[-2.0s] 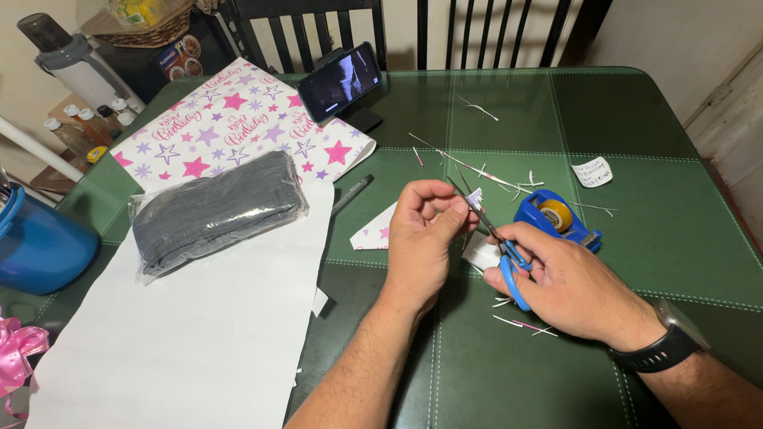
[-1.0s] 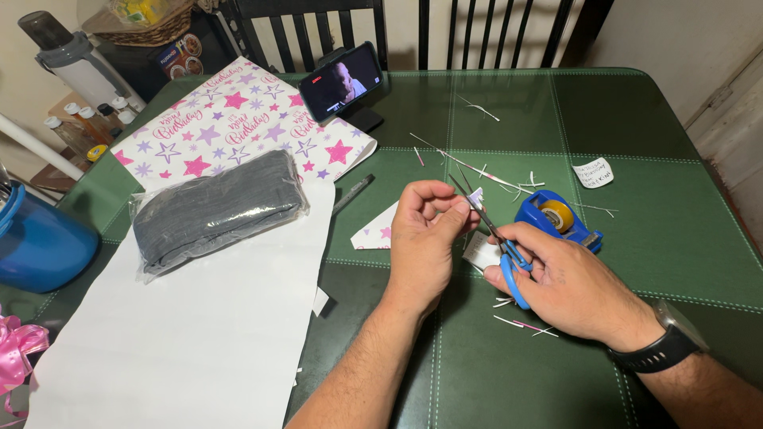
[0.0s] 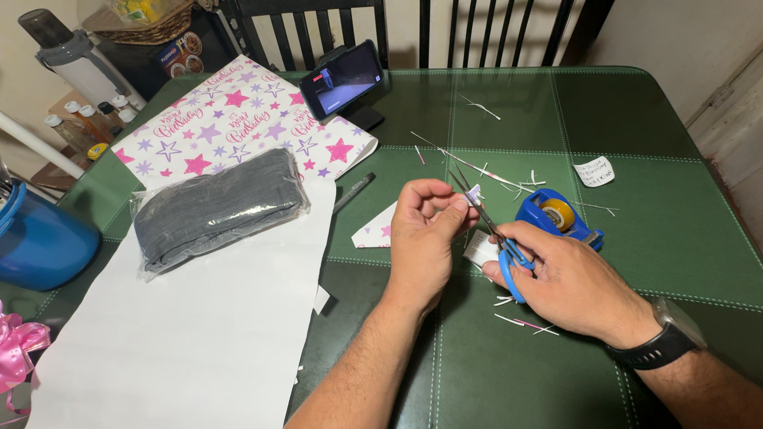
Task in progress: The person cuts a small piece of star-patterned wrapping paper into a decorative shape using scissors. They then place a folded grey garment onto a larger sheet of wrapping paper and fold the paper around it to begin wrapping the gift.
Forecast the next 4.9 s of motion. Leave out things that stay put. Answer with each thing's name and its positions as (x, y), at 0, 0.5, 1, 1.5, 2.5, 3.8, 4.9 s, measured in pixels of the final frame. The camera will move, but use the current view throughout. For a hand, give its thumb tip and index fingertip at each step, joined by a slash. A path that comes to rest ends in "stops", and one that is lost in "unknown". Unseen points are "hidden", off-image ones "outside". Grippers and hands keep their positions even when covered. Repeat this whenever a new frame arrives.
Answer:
blue-handled scissors: (502, 241) (502, 241) (504, 243) (510, 253) stops
small folded piece of star-patterned paper: (473, 195) (473, 195) (459, 188) (434, 181) (437, 188) (436, 183) (440, 188)
left hand: (459, 201)/(450, 191) (458, 202)/(449, 191) (444, 196)/(433, 184) (422, 187)/(410, 177) (424, 189)/(414, 181) (422, 188)/(412, 175) (423, 192)/(419, 175)
right hand: (482, 270)/(494, 238) (482, 271)/(493, 238) (490, 274)/(499, 241) (501, 285)/(506, 266) (495, 286)/(503, 269) (501, 285)/(494, 262) (510, 281)/(494, 256)

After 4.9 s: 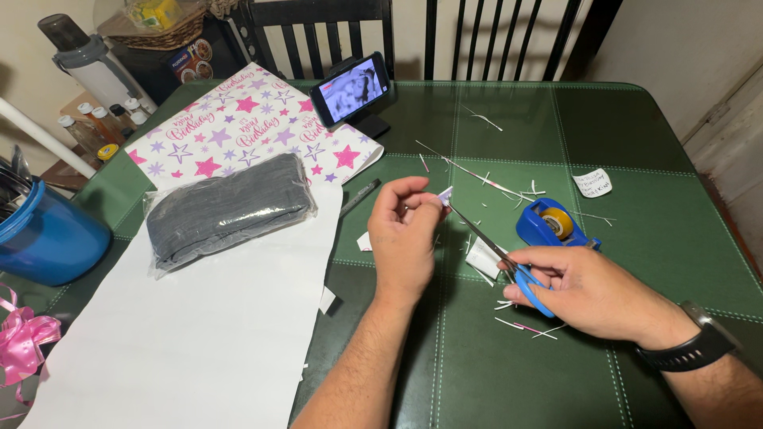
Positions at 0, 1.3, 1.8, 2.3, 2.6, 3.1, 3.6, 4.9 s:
blue-handled scissors: (511, 265) (518, 263) (520, 263) (524, 263) (528, 266) (539, 255) (529, 272) (539, 268)
small folded piece of star-patterned paper: (446, 195) (443, 205) (444, 205) (449, 205) (449, 206) (431, 195) (451, 209) (464, 201)
left hand: (430, 199)/(426, 183) (431, 196)/(447, 197) (432, 194)/(447, 197) (436, 194)/(451, 197) (438, 196)/(452, 198) (421, 190)/(438, 185) (440, 200)/(445, 193) (460, 211)/(466, 219)
right hand: (514, 288)/(497, 263) (517, 293)/(511, 262) (515, 290)/(515, 265) (517, 294)/(510, 263) (529, 294)/(513, 268) (538, 288)/(524, 258) (535, 285)/(513, 274) (547, 279)/(530, 271)

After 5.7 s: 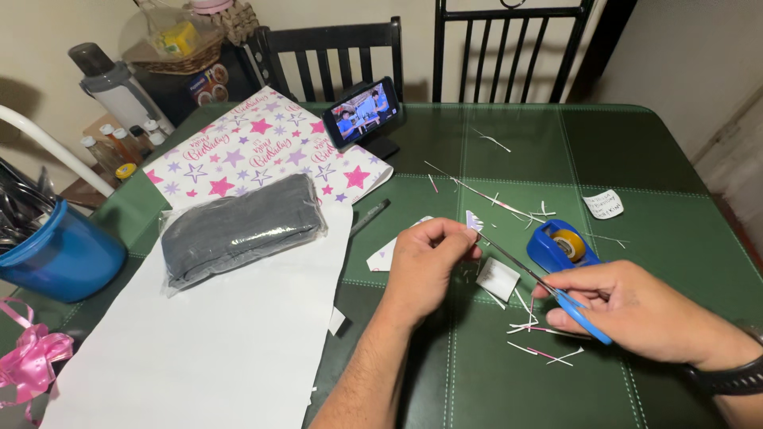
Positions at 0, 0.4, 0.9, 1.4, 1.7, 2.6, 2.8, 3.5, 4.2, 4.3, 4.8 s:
blue-handled scissors: (550, 288) (539, 283) (536, 281) (536, 279) (536, 280) (527, 271) (526, 267) (523, 263) (521, 262) (521, 262) (514, 265)
small folded piece of star-patterned paper: (473, 222) (481, 224) (489, 229) (488, 228) (488, 228) (486, 217) (495, 221) (494, 220) (490, 219) (490, 218) (470, 209)
left hand: (466, 229)/(474, 235) (475, 236)/(480, 242) (482, 241)/(487, 247) (481, 240)/(486, 247) (481, 241)/(487, 247) (477, 232)/(486, 235) (485, 235)/(493, 239) (490, 236)/(498, 242) (487, 235)/(496, 237) (486, 234)/(496, 236) (466, 224)/(475, 230)
right hand: (554, 303)/(534, 284) (541, 308)/(523, 282) (533, 308)/(518, 277) (535, 307)/(521, 269) (535, 306)/(521, 268) (521, 306)/(523, 257) (511, 299)/(520, 255) (507, 294)/(517, 250) (502, 292)/(512, 254) (503, 289)/(511, 250) (505, 298)/(508, 247)

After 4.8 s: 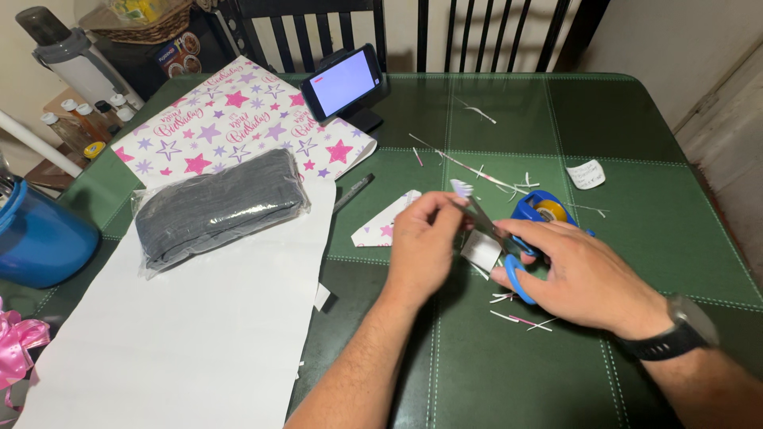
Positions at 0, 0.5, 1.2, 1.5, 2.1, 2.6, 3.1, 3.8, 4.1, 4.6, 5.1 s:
blue-handled scissors: (505, 244) (519, 256) (503, 255) (530, 261) (538, 267) (517, 258) (491, 246) stops
small folded piece of star-patterned paper: (461, 189) (442, 181) (439, 185) (434, 185) (469, 217) (473, 222) (472, 216) (488, 218) (483, 224) (480, 219) (484, 216)
left hand: (458, 204)/(467, 210) (438, 194)/(447, 195) (436, 196)/(448, 199) (431, 196)/(439, 197) (462, 227)/(463, 231) (466, 233)/(463, 235) (466, 228)/(462, 230) (481, 231)/(484, 233) (468, 224)/(470, 229) (466, 216)/(470, 222) (471, 215)/(469, 224)
right hand: (496, 277)/(499, 227) (516, 283)/(524, 245) (508, 273)/(513, 234) (526, 284)/(523, 244) (523, 269)/(503, 262) (528, 278)/(508, 271) (481, 231)/(484, 218) (498, 217)/(484, 219) (502, 219)/(485, 224) (491, 224)/(488, 212) (493, 219)/(490, 201)

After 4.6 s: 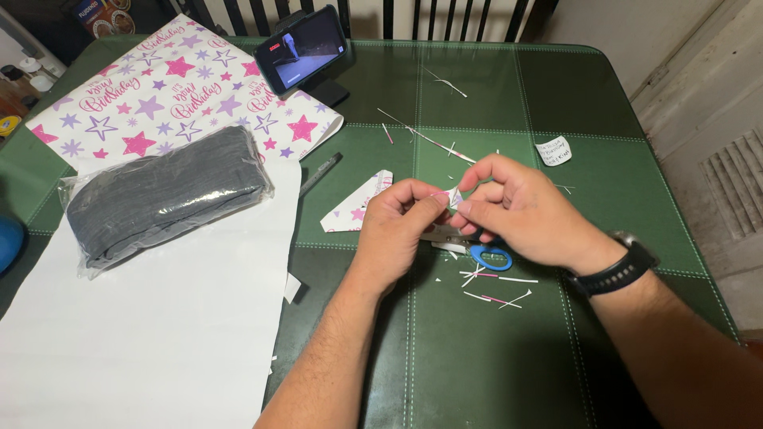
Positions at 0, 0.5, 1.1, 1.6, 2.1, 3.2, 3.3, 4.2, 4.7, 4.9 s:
small folded piece of star-patterned paper: (453, 199) (457, 196) (441, 210) (441, 204) (437, 212) (434, 220) (433, 224) (433, 208) (427, 203) (431, 194)
left hand: (439, 197)/(443, 202) (443, 196)/(442, 204) (435, 190)/(430, 205) (437, 191)/(429, 204) (433, 187)/(427, 206) (434, 186)/(431, 206) (436, 188)/(433, 203) (431, 209)/(425, 178) (433, 198)/(421, 173) (438, 193)/(430, 165)
right hand: (464, 204)/(460, 191) (466, 199)/(462, 179) (459, 218)/(459, 194) (445, 214)/(448, 189) (444, 210)/(445, 196) (453, 234)/(450, 225) (454, 237)/(448, 226) (448, 222)/(448, 208) (434, 225)/(432, 200) (450, 210)/(442, 193)

